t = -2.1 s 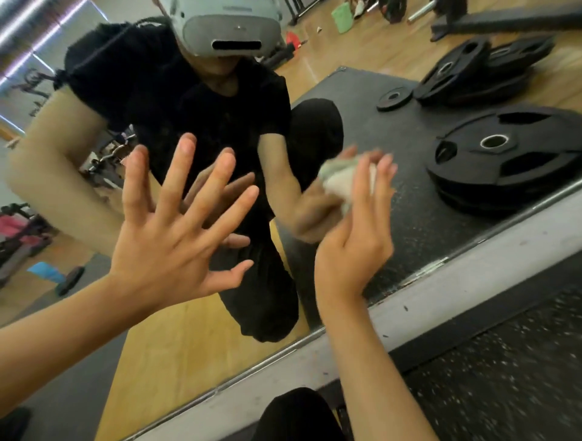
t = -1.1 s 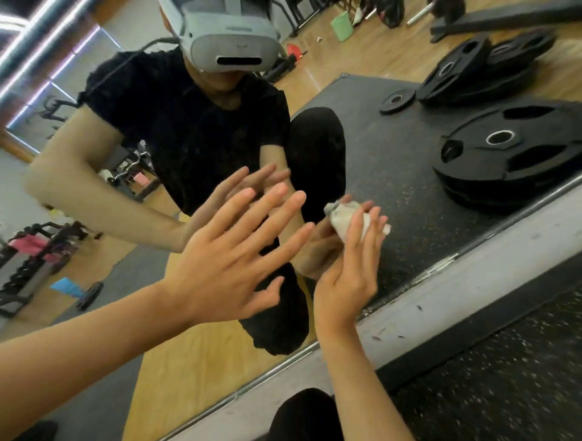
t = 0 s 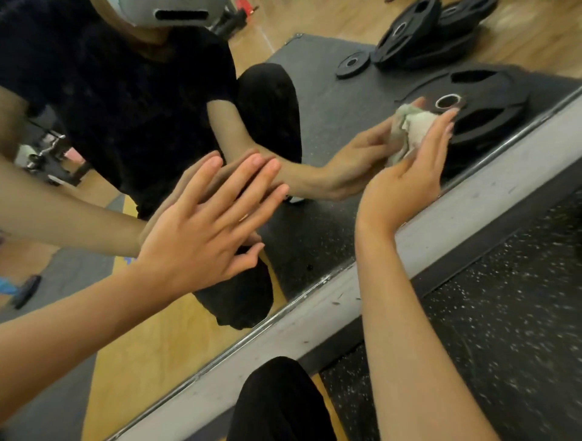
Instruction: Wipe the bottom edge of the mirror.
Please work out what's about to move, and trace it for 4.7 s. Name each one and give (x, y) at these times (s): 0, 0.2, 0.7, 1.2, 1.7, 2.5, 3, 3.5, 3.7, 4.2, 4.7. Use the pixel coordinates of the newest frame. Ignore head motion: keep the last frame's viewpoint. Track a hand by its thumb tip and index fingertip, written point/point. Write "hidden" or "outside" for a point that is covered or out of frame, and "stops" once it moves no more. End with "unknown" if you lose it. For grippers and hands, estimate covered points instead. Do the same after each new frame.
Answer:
small white cloth: (421, 130) (335, 241) (366, 146) (282, 98) (269, 82) (428, 149) (422, 183) (365, 224) (413, 133) (407, 91) (425, 97)
right hand: (411, 153)/(446, 119) (326, 257)/(352, 232) (365, 161)/(388, 128) (305, 114)/(298, 81) (294, 103)/(292, 68) (421, 165)/(449, 134) (419, 193)/(447, 174) (363, 237)/(387, 211) (413, 149)/(440, 114) (404, 111)/(438, 79) (421, 114)/(450, 80)

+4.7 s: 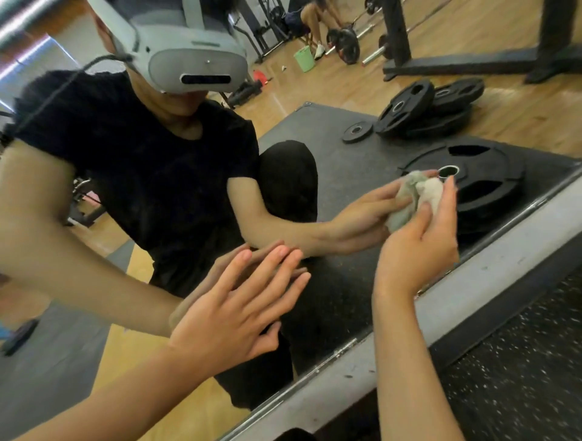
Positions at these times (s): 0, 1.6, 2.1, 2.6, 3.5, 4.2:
small white cloth: (429, 195) (391, 169) (369, 158) (278, 171) (415, 275) (423, 268)
left hand: (275, 312)/(297, 260) (270, 315)/(292, 259) (269, 315)/(289, 259) (267, 317)/(283, 262) (277, 313)/(294, 256) (402, 235)/(418, 175)
right hand: (427, 210)/(450, 182) (389, 182)/(419, 149) (367, 175)/(387, 140) (321, 184)/(319, 156) (411, 279)/(424, 266) (421, 275)/(425, 264)

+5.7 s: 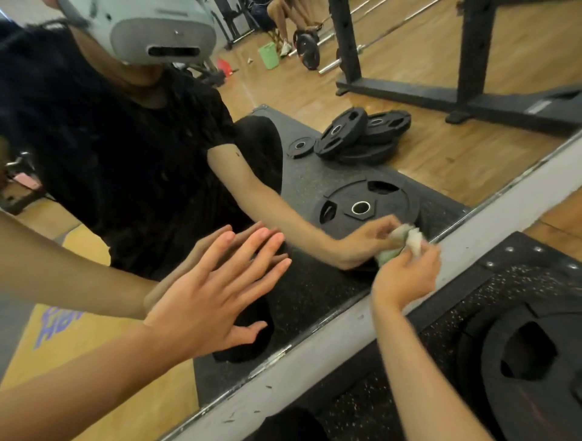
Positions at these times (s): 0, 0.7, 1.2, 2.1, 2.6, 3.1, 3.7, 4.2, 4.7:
small white cloth: (414, 242) (358, 239) (340, 268) (359, 54) (39, 158) (357, 69) (380, 236) (387, 245) (404, 244)
left hand: (258, 311)/(275, 244) (257, 298)/(279, 244) (259, 301)/(277, 247) (255, 302)/(269, 241) (254, 321)/(261, 283) (267, 300)/(265, 230) (272, 305)/(277, 247) (361, 218)/(378, 150) (362, 217)/(374, 147)
right hand: (409, 253)/(416, 245) (350, 252)/(363, 233) (339, 276)/(342, 262) (348, 66)/(349, 49) (125, 114)/(81, 88) (352, 90)/(354, 78) (383, 236)/(381, 234) (386, 255)/(391, 237) (415, 238)/(410, 226)

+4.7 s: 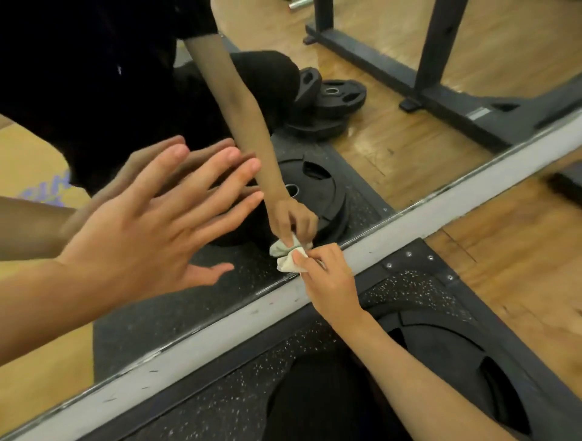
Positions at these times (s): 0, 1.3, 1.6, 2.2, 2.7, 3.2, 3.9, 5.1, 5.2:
small white cloth: (292, 261) (387, 188) (489, 88) (344, 121) (471, 1) outside outside (324, 199) (351, 223)
left hand: (225, 250)/(245, 174) (264, 213)/(278, 154) (277, 217)/(293, 156) (278, 215)/(266, 138) (272, 209)/(267, 134) (276, 208)/(263, 139) (278, 213)/(266, 143) (282, 222)/(276, 145) (289, 227)/(296, 159)
right hand: (304, 256)/(300, 244) (393, 191)/(396, 186) (486, 97)/(491, 93) (373, 107)/(370, 97) outside outside unknown

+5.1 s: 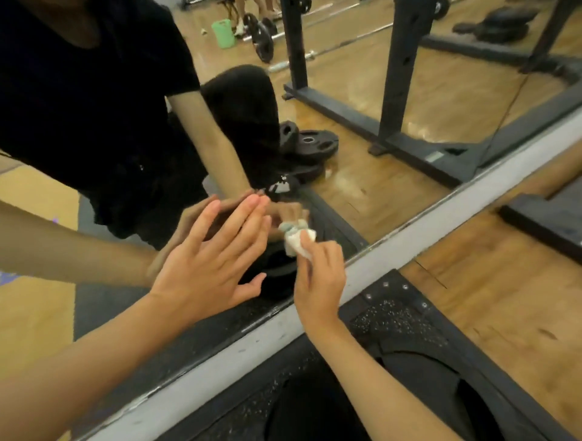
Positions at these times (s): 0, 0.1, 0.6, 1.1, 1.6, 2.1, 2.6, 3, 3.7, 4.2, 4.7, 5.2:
small white cloth: (298, 242) (324, 261) (376, 241) (446, 195) (444, 191) (428, 206) (387, 201) (505, 123) (504, 122) (458, 141) (401, 178) (424, 138)
left hand: (263, 263)/(256, 202) (269, 268)/(272, 212) (350, 227)/(377, 180) (344, 223)/(376, 183) (316, 225)/(333, 186) (324, 233)/(335, 194) (338, 227)/(358, 183) (337, 224)/(358, 181) (337, 220)/(361, 181) (322, 217)/(352, 179) (325, 214)/(353, 174) (345, 199)/(366, 152)
right hand: (304, 245)/(302, 235) (329, 262)/(327, 254) (374, 244)/(377, 236) (444, 198)/(446, 195) (446, 194)/(448, 188) (428, 210)/(430, 204) (386, 204)/(391, 196) (505, 123)/(508, 116) (504, 125)/(507, 118) (478, 137)/(471, 132) (411, 170)/(403, 164) (423, 145)/(429, 132)

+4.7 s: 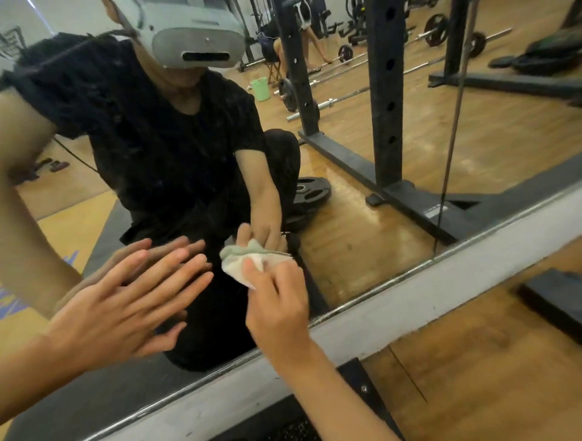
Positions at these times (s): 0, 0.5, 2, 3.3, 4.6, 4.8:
small white cloth: (249, 267) (266, 218) (210, 212) (193, 175) outside outside
left hand: (176, 302)/(201, 256) (183, 289)/(182, 236) (135, 256)/(81, 186) (106, 244)/(75, 175) (119, 249)/(72, 178) (115, 245)/(27, 168)
right hand: (265, 256)/(259, 247) (267, 227)/(270, 211) (225, 203)/(220, 192) (208, 163)/(198, 155) outside (230, 9)/outside

